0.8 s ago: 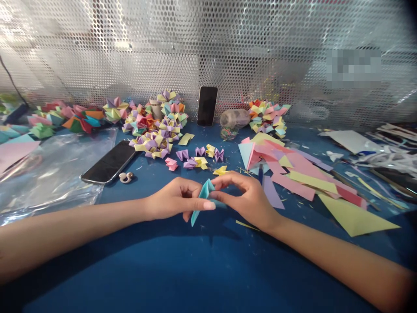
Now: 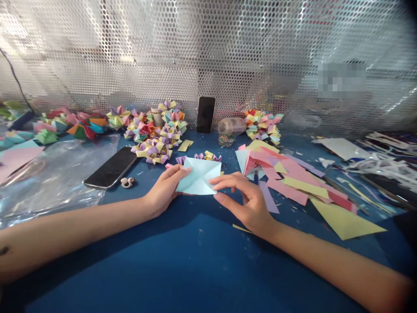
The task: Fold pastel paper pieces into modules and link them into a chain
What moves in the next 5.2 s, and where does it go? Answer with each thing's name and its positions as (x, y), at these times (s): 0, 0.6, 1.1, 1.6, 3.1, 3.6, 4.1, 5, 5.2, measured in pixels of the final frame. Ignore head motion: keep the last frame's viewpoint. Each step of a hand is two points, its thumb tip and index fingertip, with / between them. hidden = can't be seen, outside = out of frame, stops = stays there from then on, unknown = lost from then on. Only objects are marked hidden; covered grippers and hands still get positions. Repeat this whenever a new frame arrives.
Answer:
light blue origami paper: (199, 177) (202, 179) (206, 189) (206, 191) (203, 193) (203, 194) (201, 190) (198, 204) (198, 205)
left hand: (194, 168)/(189, 175) (198, 173)/(201, 176) (205, 188)/(209, 186) (205, 191)/(206, 185) (206, 195)/(193, 186) (205, 195)/(194, 185) (203, 190)/(194, 182) (205, 202)/(196, 188) (206, 203)/(197, 188)
right hand: (217, 193)/(215, 191) (206, 203)/(206, 198) (208, 200)/(214, 184) (213, 196)/(217, 182) (215, 197)/(213, 180) (213, 201)/(213, 168) (212, 201)/(210, 168) (210, 201)/(202, 195) (212, 192)/(214, 175)

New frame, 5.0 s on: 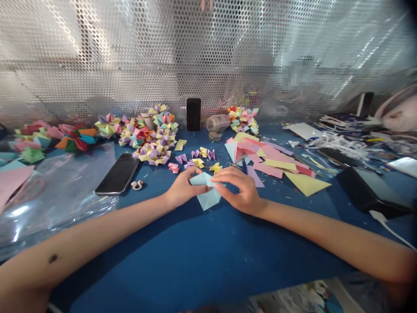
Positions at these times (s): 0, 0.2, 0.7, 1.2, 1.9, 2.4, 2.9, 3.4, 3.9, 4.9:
left hand: (212, 187)/(202, 179) (213, 188)/(203, 179) (211, 184)/(200, 177) (211, 185)/(201, 176) (212, 185)/(202, 176) (212, 185)/(200, 176) (212, 187)/(204, 175) (215, 186)/(206, 172) (216, 193)/(211, 182) (212, 178)/(212, 177)
right hand: (217, 185)/(211, 182) (217, 179)/(216, 166) (212, 180)/(209, 172) (214, 180)/(208, 174) (215, 177)/(208, 171) (215, 177)/(209, 168) (217, 174)/(216, 168) (217, 180)/(215, 169) (218, 177)/(214, 168) (218, 176)/(214, 173)

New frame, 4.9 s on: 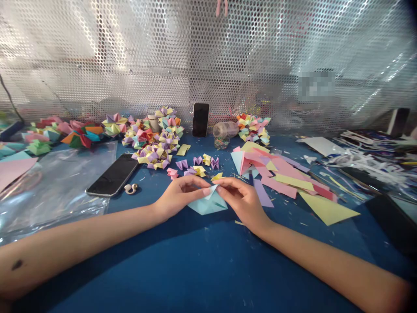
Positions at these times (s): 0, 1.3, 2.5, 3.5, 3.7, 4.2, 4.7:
light blue origami paper: (208, 201) (206, 201) (208, 208) (209, 193) (212, 198) (219, 202) (217, 202)
left hand: (211, 190)/(211, 189) (208, 188)/(206, 195) (213, 195)/(204, 199) (208, 184)/(203, 186) (206, 185)/(204, 173) (211, 200)/(213, 192) (211, 193)/(211, 183)
right hand: (218, 189)/(214, 184) (215, 194)/(211, 183) (215, 190)/(216, 195) (221, 185)/(219, 178) (221, 188)/(221, 184) stops

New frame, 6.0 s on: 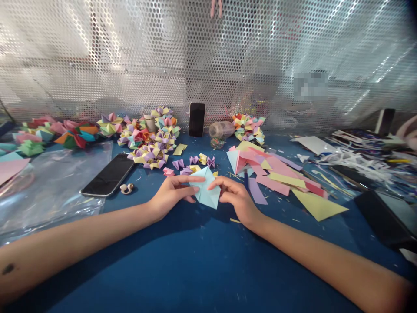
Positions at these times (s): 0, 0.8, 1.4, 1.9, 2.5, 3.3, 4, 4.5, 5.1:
light blue origami paper: (207, 188) (206, 183) (206, 183) (208, 184) (206, 187) (203, 213) (205, 212) stops
left hand: (201, 189)/(205, 181) (202, 199)/(206, 178) (206, 201)/(208, 181) (207, 202)/(208, 184) (205, 189)/(204, 170) (208, 194)/(202, 190) (204, 185)/(201, 188) (206, 190)/(203, 192) (206, 189)/(203, 193)
right hand: (220, 195)/(210, 191) (216, 190)/(218, 193) (212, 187)/(218, 183) (207, 193)/(212, 172) (213, 187)/(211, 172) (213, 188)/(212, 187) (211, 193)/(206, 192) (209, 191)/(209, 188) (211, 191)/(213, 186)

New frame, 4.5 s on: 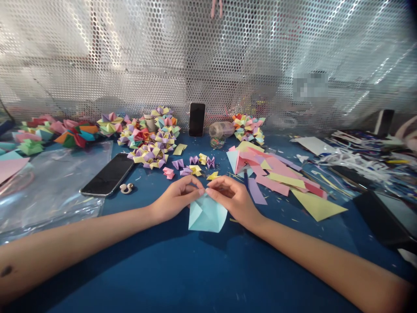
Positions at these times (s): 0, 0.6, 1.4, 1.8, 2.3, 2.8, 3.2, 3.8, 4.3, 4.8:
light blue origami paper: (207, 213) (206, 212) (204, 214) (205, 210) (207, 207) (207, 212) (205, 194) (208, 204) stops
left hand: (206, 190)/(202, 192) (206, 189)/(202, 193) (205, 190)/(203, 195) (206, 191)/(201, 189) (206, 192)/(200, 188) (208, 197)/(198, 192) (201, 184)/(190, 184) (205, 198)/(208, 190) (205, 195)/(203, 185) (204, 196)/(205, 190)
right hand: (208, 191)/(209, 188) (210, 191)/(213, 186) (207, 195)/(209, 192) (208, 195)/(206, 188) (212, 192)/(210, 194) (209, 194)/(208, 186) (213, 185)/(214, 177) (212, 184)/(211, 184) stops

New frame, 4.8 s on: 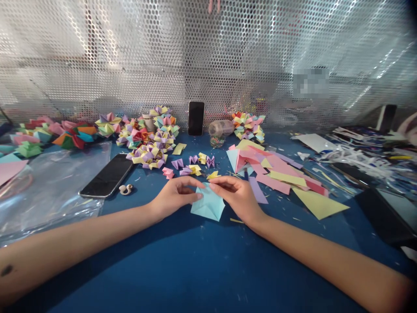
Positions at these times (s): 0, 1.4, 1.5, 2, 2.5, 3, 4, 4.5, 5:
left hand: (204, 196)/(204, 190) (204, 194)/(200, 183) (204, 194)/(198, 184) (204, 195)/(202, 191) (203, 189)/(197, 183) (204, 191)/(189, 187) (205, 189)/(198, 190) (204, 187)/(197, 190) (208, 194)/(197, 194)
right hand: (212, 186)/(210, 183) (211, 188)/(212, 187) (211, 190)/(211, 189) (211, 190)/(210, 191) (210, 187)/(210, 186) (207, 194)/(208, 188) (213, 183)/(208, 184) (208, 192)/(206, 183) (212, 186)/(210, 185)

